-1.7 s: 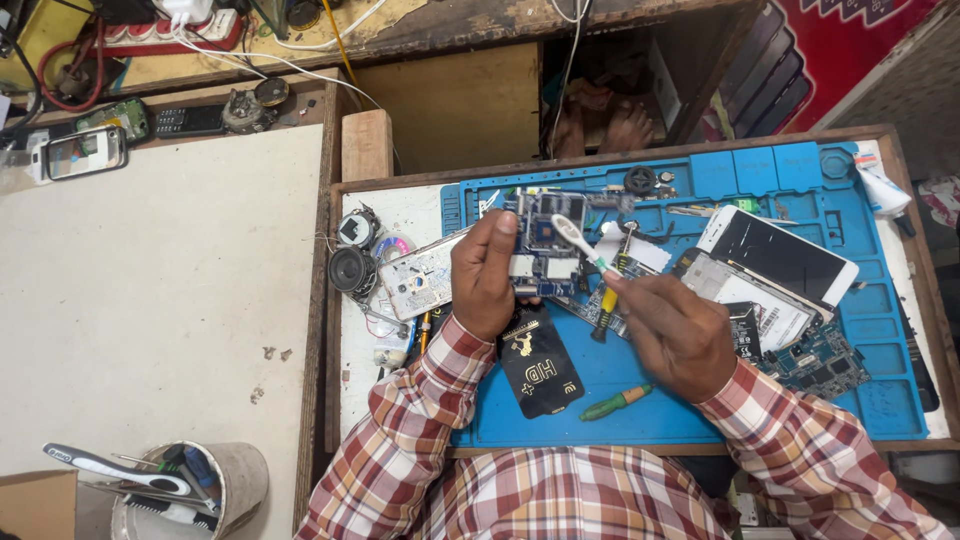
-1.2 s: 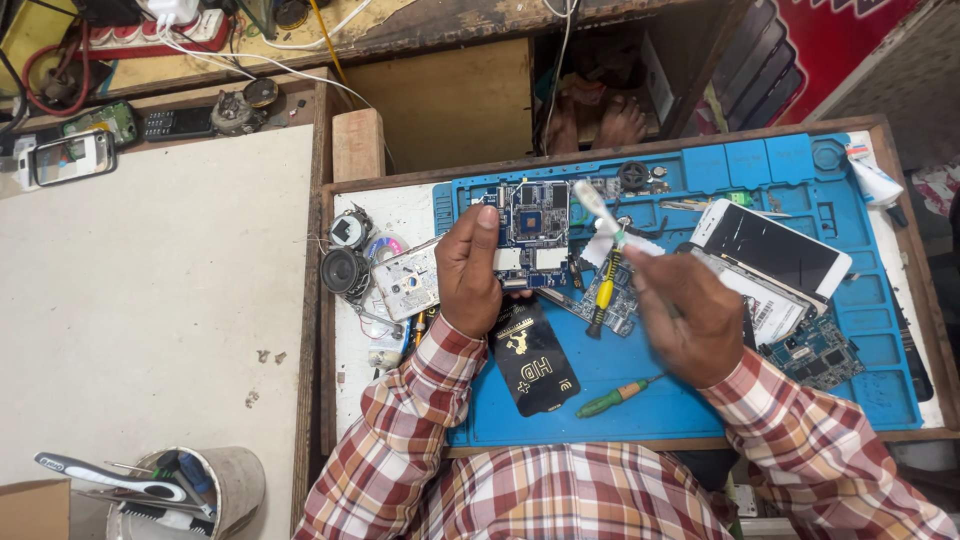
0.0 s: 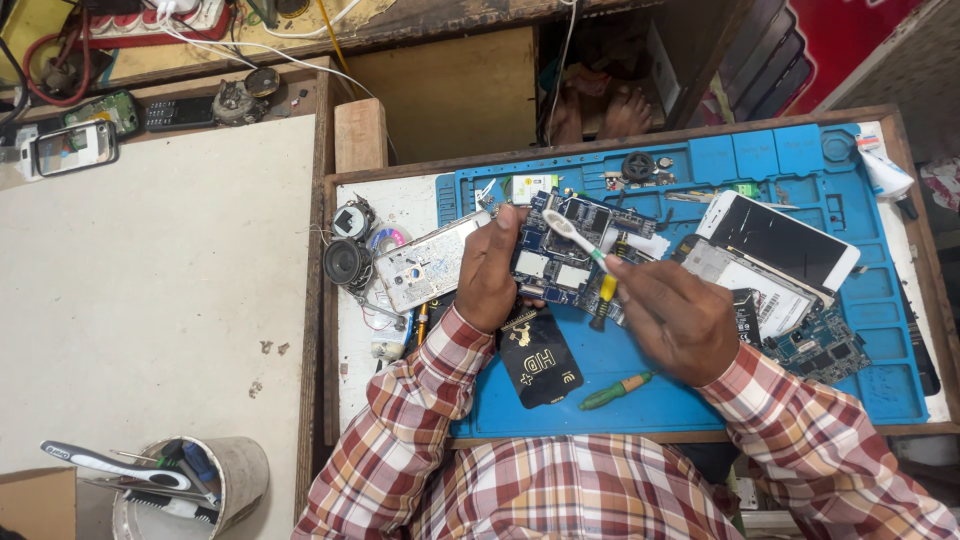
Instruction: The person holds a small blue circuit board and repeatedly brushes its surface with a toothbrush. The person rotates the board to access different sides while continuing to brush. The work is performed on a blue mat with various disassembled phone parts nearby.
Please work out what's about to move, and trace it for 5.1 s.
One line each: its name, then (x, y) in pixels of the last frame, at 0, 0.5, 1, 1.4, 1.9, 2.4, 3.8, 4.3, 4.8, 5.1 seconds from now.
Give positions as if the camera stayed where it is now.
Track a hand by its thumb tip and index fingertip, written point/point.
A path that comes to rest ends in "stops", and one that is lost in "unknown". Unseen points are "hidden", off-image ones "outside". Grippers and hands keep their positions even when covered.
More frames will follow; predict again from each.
blue circuit board: (567, 245) (574, 244) (584, 221) (597, 229) (531, 173) (557, 166) (581, 202) (547, 177) (590, 202) (601, 240)
white and green toothbrush: (600, 258) (600, 259) (611, 249) (623, 236) (604, 244) (601, 249) (623, 233) (668, 201) (678, 203) (681, 202)
left hand: (501, 213)/(556, 223) (545, 224)/(565, 227) (587, 295)/(579, 205) (592, 302)/(590, 217) (550, 244)/(523, 170) (520, 213)/(524, 190) (522, 215)/(534, 197) (485, 198)/(501, 187) (524, 224)/(527, 215) (557, 272)/(564, 239)
right hand: (624, 293)/(612, 259) (626, 293)/(611, 255) (632, 286)/(622, 248) (641, 270)/(635, 232) (632, 279)/(618, 244) (627, 287)/(616, 250) (639, 271)/(630, 235) (671, 254)/(656, 223) (712, 239)/(676, 239) (700, 236)/(677, 247)

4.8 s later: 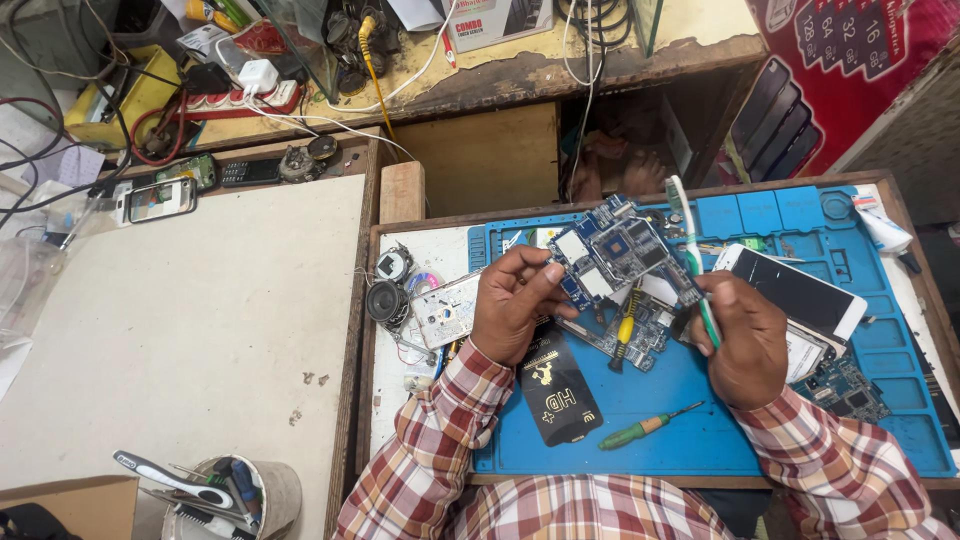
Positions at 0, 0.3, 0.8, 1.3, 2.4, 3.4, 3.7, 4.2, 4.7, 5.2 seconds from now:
blue circuit board: (612, 252) (622, 287) (564, 262) (577, 269) (586, 261) (575, 257) (573, 267) (548, 261) (545, 263) (541, 264)
white and green toothbrush: (694, 255) (697, 254) (687, 258) (624, 287) (673, 253) (676, 253) (662, 263) (628, 286) (612, 307) (648, 272)
left hand: (552, 270)/(554, 263) (582, 315)/(588, 285) (557, 270)/(564, 248) (579, 282)/(582, 254) (559, 275)/(581, 249) (549, 265)/(569, 242) (549, 275)/(559, 224) (503, 251)/(548, 237) (502, 244)/(548, 217) (491, 246)/(544, 223)
right hand: (727, 288)/(694, 288) (716, 285)/(695, 295) (691, 302)/(674, 294) (648, 326)/(640, 289) (686, 296)/(689, 254) (688, 301)/(691, 257) (677, 307)/(677, 263) (650, 325)/(641, 283) (641, 341)/(626, 303) (665, 311)/(660, 271)

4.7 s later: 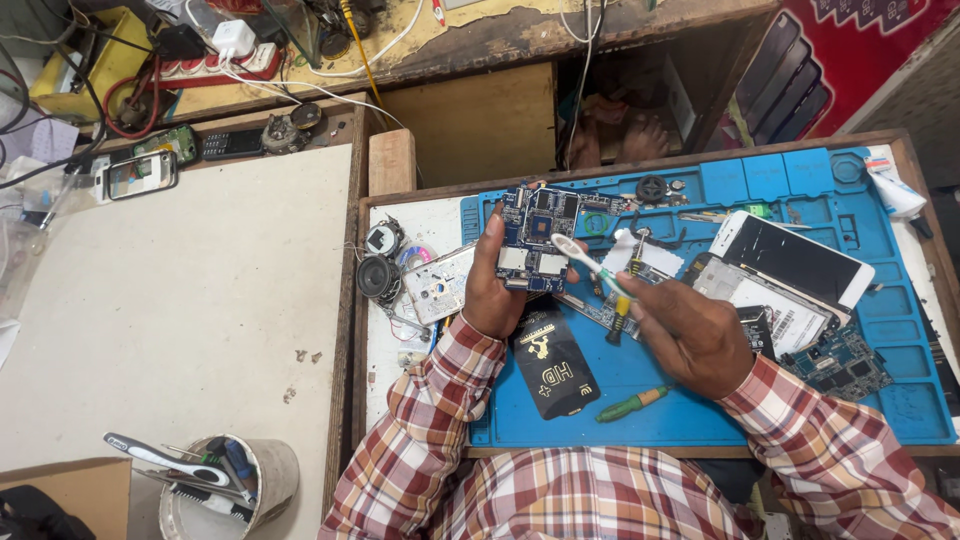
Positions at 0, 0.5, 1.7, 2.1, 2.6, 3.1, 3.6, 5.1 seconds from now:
blue circuit board: (538, 234) (534, 235) (596, 272) (592, 263) (542, 227) (565, 234) (571, 238) (542, 235)
white and green toothbrush: (609, 279) (647, 241) (619, 284) (633, 260) (610, 281) (622, 266) (662, 231) (604, 297)
left hand: (493, 215)/(541, 185) (481, 218)/(537, 192) (548, 273)/(595, 201) (572, 293)/(585, 200) (496, 232)/(514, 168) (540, 257)/(541, 178) (546, 255)/(549, 181) (494, 223)/(521, 162)
right hand: (639, 313)/(624, 274) (665, 282)/(660, 240) (641, 310)/(630, 274) (655, 296)/(650, 258) (637, 313)/(625, 277) (648, 302)/(640, 263) (678, 273)/(677, 233) (636, 322)/(619, 291)

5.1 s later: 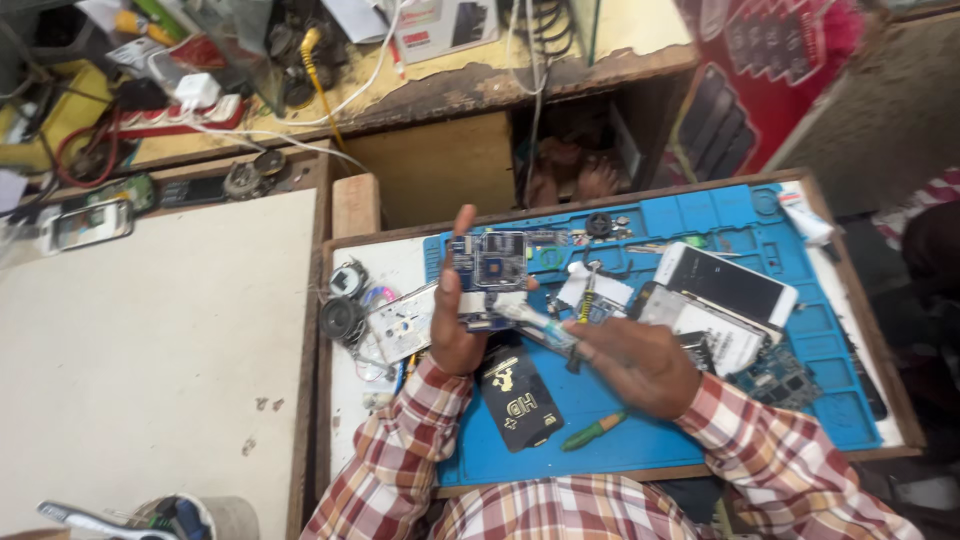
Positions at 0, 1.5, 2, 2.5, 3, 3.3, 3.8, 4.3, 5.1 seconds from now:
blue circuit board: (492, 276) (449, 265) (469, 276) (491, 282) (511, 292) (527, 303) (519, 297) (521, 298) (454, 282)
white and green toothbrush: (555, 330) (563, 312) (560, 311) (555, 322) (570, 307) (599, 270) (627, 250) (584, 293) (599, 284)
left hand: (445, 267)/(470, 209) (504, 322)/(426, 204) (527, 344)/(445, 209) (543, 362)/(472, 215) (552, 372)/(507, 222) (556, 389)/(531, 234) (547, 375)/(522, 230) (541, 352)/(524, 233) (395, 259)/(490, 231)
right hand: (586, 352)/(568, 324) (593, 340)/(575, 307) (594, 339)/(574, 307) (584, 351)/(567, 319) (597, 335)/(582, 300) (615, 303)/(611, 267) (640, 294)/(640, 256) (605, 323)/(598, 289) (619, 316)/(615, 285)

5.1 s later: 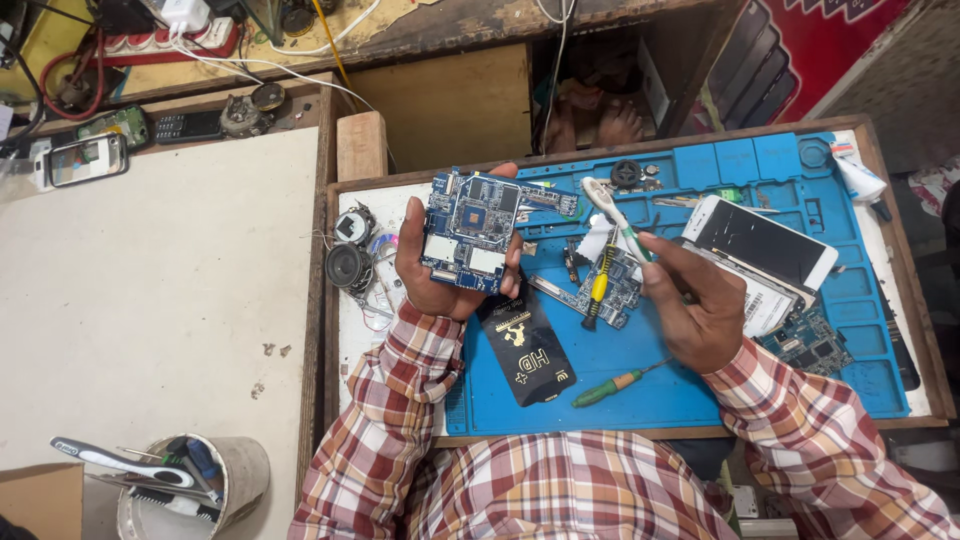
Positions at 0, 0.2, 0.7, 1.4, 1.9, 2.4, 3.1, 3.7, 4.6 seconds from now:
blue circuit board: (471, 226) (476, 226) (528, 250) (523, 236) (527, 240) (555, 254) (547, 241) (536, 238) (519, 231)
white and green toothbrush: (630, 235) (618, 238) (568, 282) (559, 301) (564, 276) (590, 260) (593, 253) (586, 254) (584, 253)
left hand: (407, 197)/(512, 170) (413, 194)/(517, 177) (473, 207)/(556, 203) (479, 231)/(539, 176) (465, 238)/(540, 174) (537, 291)/(567, 195) (557, 315)/(557, 186) (525, 292)/(543, 174) (452, 208)/(524, 164)
right hand: (649, 271)/(648, 237) (640, 272)/(635, 237) (600, 315)/(581, 279) (591, 327)/(573, 293) (597, 307)/(579, 270) (613, 296)/(605, 260) (617, 288)/(610, 250) (613, 290)/(604, 251) (611, 285)/(599, 250)

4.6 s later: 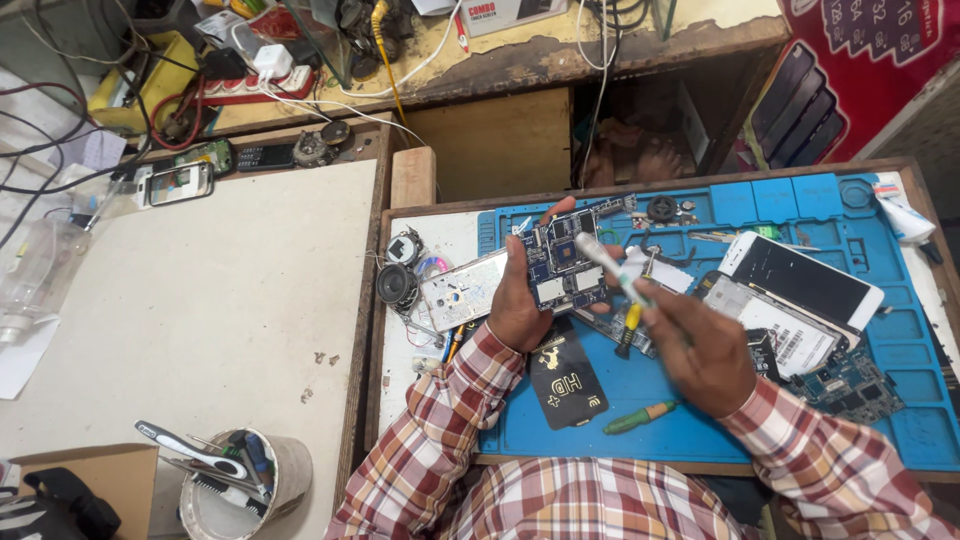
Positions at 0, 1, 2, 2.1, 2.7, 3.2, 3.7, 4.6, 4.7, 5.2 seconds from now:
blue circuit board: (566, 260) (567, 264) (567, 261) (587, 276) (588, 268) (605, 275) (622, 301) (625, 255) (620, 267) (639, 283)
white and green toothbrush: (627, 283) (632, 279) (606, 310) (619, 301) (621, 302) (681, 247) (659, 274) (668, 222) (659, 235) (679, 256)
left hand: (505, 236)/(572, 199) (515, 239)/(577, 204) (516, 240)/(561, 197) (543, 247)/(601, 215) (537, 245)/(594, 213) (576, 249)/(603, 218) (459, 343)/(396, 278) (604, 332)/(586, 289) (606, 332)/(585, 289) (600, 304)/(568, 250)
right hand: (653, 316)/(642, 282) (654, 314)/(644, 275) (638, 345)/(619, 302) (645, 335)/(632, 297) (648, 336)/(634, 295) (672, 304)/(657, 288) (662, 316)/(659, 328) (669, 270)/(674, 282) (662, 284)/(666, 299) (677, 301)/(669, 310)

